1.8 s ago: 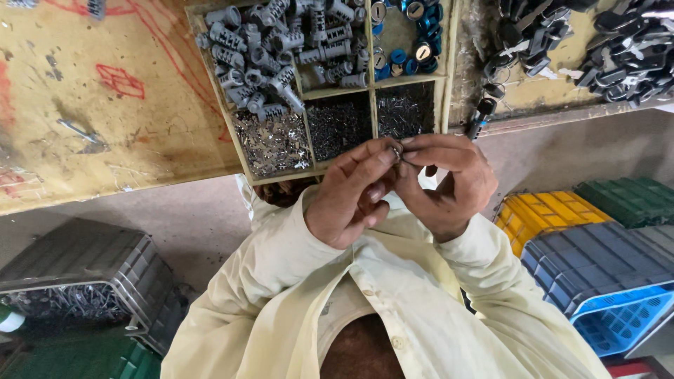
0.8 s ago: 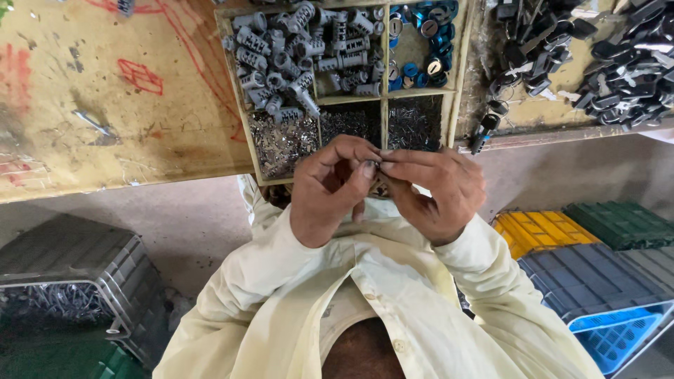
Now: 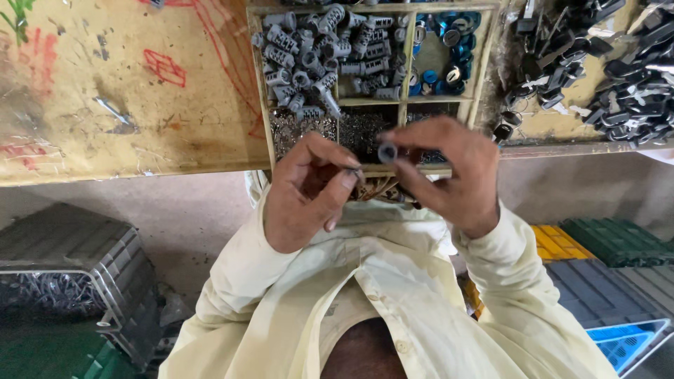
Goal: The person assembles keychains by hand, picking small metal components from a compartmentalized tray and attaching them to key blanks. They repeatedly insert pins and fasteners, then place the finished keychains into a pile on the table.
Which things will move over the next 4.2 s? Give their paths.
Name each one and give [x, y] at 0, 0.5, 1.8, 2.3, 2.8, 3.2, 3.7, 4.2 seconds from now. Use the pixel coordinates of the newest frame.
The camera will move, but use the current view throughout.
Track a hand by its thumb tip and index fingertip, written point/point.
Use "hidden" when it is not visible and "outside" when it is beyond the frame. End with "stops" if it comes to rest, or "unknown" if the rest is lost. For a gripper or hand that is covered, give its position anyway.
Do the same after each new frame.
gray lock cylinder: [388, 154] [385, 180] [380, 174] [392, 160] [390, 202] [423, 180] [488, 126] [481, 92]
blue lock cap: hidden hidden hidden [407, 147] [403, 192] [437, 171] [507, 128] [499, 94]
small metal shutter piece: [356, 171] [375, 176] hidden hidden hidden hidden hidden hidden
left hand: [346, 179]/[343, 168] [372, 189]/[361, 178] [367, 197]/[372, 172] [378, 187]/[388, 156] [385, 232]/[389, 204] [418, 217]/[426, 188] [505, 148]/[517, 123] [516, 108]/[526, 83]
right hand: [393, 151]/[396, 131] [396, 181]/[384, 160] [430, 37]/[439, 28] [415, 165]/[420, 145] [411, 194]/[421, 181] [443, 176]/[451, 170] [532, 130]/[557, 117] [529, 100]/[542, 89]

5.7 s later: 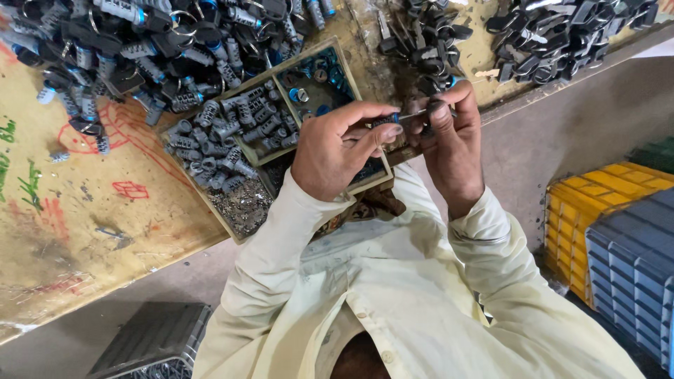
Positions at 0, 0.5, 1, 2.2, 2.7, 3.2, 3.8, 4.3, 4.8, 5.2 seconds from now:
gray lock cylinder: [381, 121] [388, 123] [394, 125] stops
black-headed keys on a ring: [432, 111] [422, 116] [426, 118] [396, 128] stops
small metal shutter piece: hidden hidden hidden hidden hidden [259, 247] [301, 215] [298, 213] [296, 213] [317, 204]
left hand: [391, 128]/[393, 109] [397, 123]/[401, 120] [379, 189]/[374, 158] [249, 228]/[237, 222] [243, 228]/[231, 220] [254, 247]/[252, 236] [287, 229]/[293, 211] [290, 227]/[290, 213] [294, 226]/[287, 211] [306, 217]/[312, 205]
right hand: [443, 107]/[443, 104] [422, 115]/[425, 107] [423, 128]/[430, 116] [287, 210]/[281, 201] [294, 207]/[286, 200] [306, 199]/[305, 193] [319, 214]/[313, 205] [313, 210]/[315, 194] [324, 177]/[326, 174] [335, 198]/[336, 184]

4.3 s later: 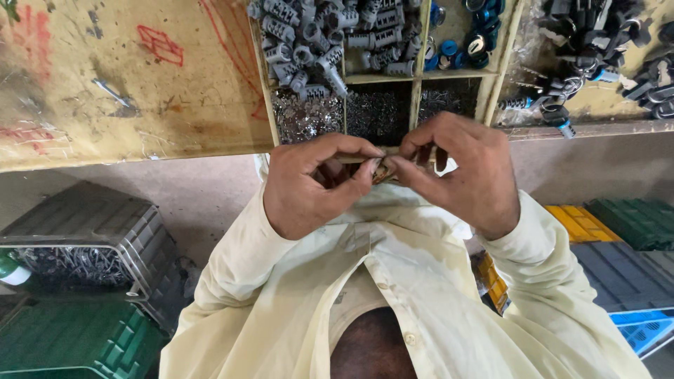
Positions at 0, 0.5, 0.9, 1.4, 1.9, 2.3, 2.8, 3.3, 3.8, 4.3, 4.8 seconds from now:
gray lock cylinder: hidden hidden hidden hidden hidden hidden hidden [386, 94] [386, 161] [371, 165] [365, 162]
small metal shutter piece: [381, 158] [394, 158] [419, 156] [414, 146] [397, 151] [350, 162] [322, 145] [346, 142] [370, 162] hidden hidden
left hand: [368, 171]/[372, 155] [383, 172]/[386, 151] [401, 167]/[410, 155] [397, 153]/[415, 151] [390, 157]/[397, 145] [347, 170]/[349, 156] [315, 158]/[317, 146] [341, 155]/[337, 143] [363, 173]/[355, 162] [360, 174]/[342, 161] [364, 168]/[349, 158]
right hand: [399, 161]/[411, 144] [425, 127]/[433, 125] [444, 158]/[461, 143] [418, 154]/[441, 148] [400, 160]/[422, 154] [381, 177]/[365, 167] [344, 16]/outside [395, 113]/[393, 75] [399, 164]/[398, 144] [384, 165]/[372, 148] [393, 163]/[371, 143]

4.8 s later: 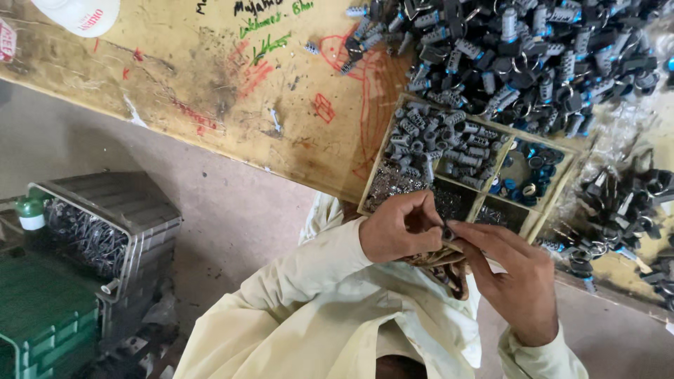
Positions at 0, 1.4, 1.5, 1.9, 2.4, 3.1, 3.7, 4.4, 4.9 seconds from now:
gray lock cylinder: [447, 234] [466, 259] [458, 250] [458, 237] [485, 240] [473, 234] [466, 216] [492, 236] [563, 239]
blue lock cap: hidden hidden hidden hidden hidden [490, 224] [482, 214] [491, 243] [575, 246]
left hand: [444, 238]/[434, 227] [449, 259]/[471, 242] [448, 255]/[466, 238] [448, 249]/[462, 236] [472, 248]/[488, 232] [463, 240]/[479, 225] [456, 219]/[473, 212] [484, 246]/[507, 231] [558, 254]/[579, 237]
right hand: [466, 244]/[460, 222] [454, 264]/[474, 270] [458, 257]/[477, 258] [535, 191]/[547, 183] [520, 195]/[532, 180] [491, 240]/[512, 227] [484, 229]/[498, 209] [492, 251]/[499, 247] [566, 246]/[586, 241]

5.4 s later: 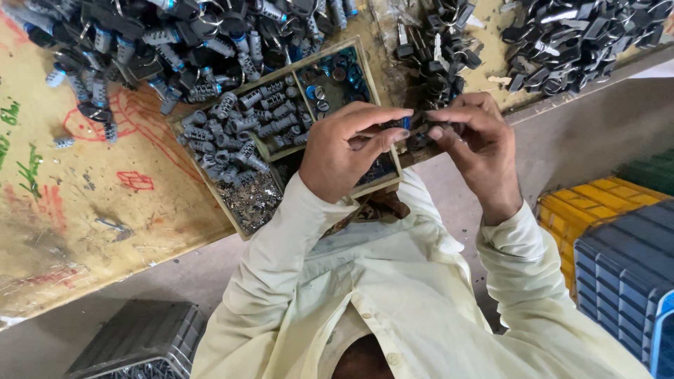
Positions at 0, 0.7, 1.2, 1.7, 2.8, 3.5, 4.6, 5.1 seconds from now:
black-headed keys on a ring: [430, 128] [423, 124] [382, 119] hidden hidden hidden hidden hidden
left hand: [397, 134]/[404, 112] [413, 132]/[409, 120] [300, 225]/[294, 201] [244, 226]/[235, 221] [248, 241]/[248, 233] [250, 242]/[249, 231] [244, 247]/[240, 237] [247, 240]/[243, 227]
right hand: [434, 137]/[440, 119] [428, 131]/[428, 114] [376, 130]/[384, 107] [289, 212]/[284, 201] [289, 218]/[281, 211] [290, 221]/[283, 215] [289, 220]/[285, 212] [294, 219]/[287, 209]

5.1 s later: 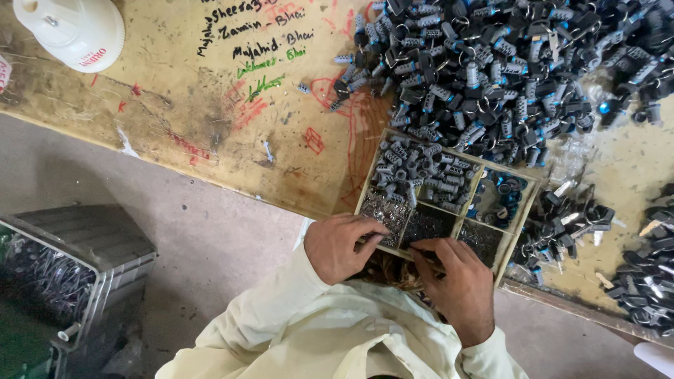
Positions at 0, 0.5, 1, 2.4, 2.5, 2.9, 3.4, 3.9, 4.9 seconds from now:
small metal shutter piece: hidden hidden hidden [425, 261] [426, 261] [422, 266] [427, 258] [443, 263] [455, 254]
left hand: [379, 239]/[383, 229] [376, 239]/[382, 229] [378, 224]/[385, 217] [414, 262]/[422, 255] [413, 262]/[422, 253] [410, 271]/[418, 264] [419, 263]/[428, 260] [435, 270]/[438, 257] [442, 255]/[452, 259]
right hand: [417, 255]/[421, 246] [413, 250]/[419, 241] [415, 249]/[421, 241] [431, 270]/[431, 265] [432, 270]/[432, 266] [425, 274]/[430, 269] [478, 254]/[486, 245] [469, 256]/[476, 250] [460, 260]/[472, 259]

